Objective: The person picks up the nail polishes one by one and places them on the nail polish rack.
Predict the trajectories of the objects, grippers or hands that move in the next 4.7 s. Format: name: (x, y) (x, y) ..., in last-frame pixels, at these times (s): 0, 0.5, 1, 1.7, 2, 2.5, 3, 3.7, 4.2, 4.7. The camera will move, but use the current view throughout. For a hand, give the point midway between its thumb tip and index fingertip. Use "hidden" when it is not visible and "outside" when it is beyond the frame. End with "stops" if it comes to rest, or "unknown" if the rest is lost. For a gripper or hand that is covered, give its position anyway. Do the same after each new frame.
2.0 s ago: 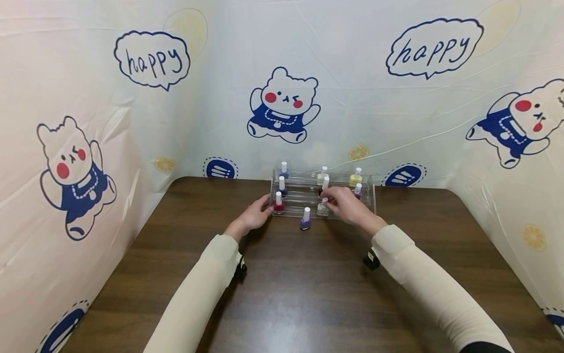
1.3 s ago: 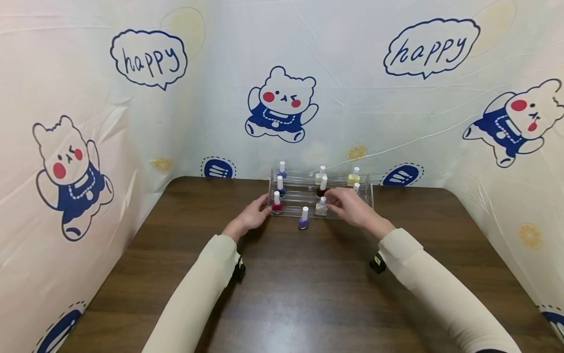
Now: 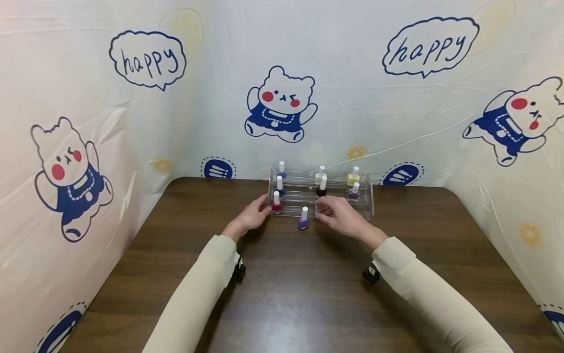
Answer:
purple nail polish bottle with white cap: (303, 220) (303, 220) (303, 220) (303, 220) (303, 219) (304, 220) (309, 219) (313, 220) (318, 219) (320, 219)
right hand: (307, 211) (302, 211) (296, 211) (294, 213) (294, 213) (294, 213) (300, 212) (304, 214) (308, 212) (310, 212)

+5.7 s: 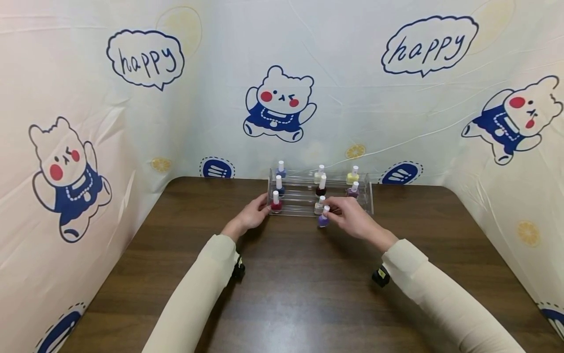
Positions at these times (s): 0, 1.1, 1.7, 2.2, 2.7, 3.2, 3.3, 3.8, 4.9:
purple nail polish bottle with white cap: (324, 219) (333, 219) (339, 216) (344, 213) (350, 209) (354, 205) stops
right hand: (315, 211) (324, 213) (331, 210) (337, 207) (342, 203) (346, 198) stops

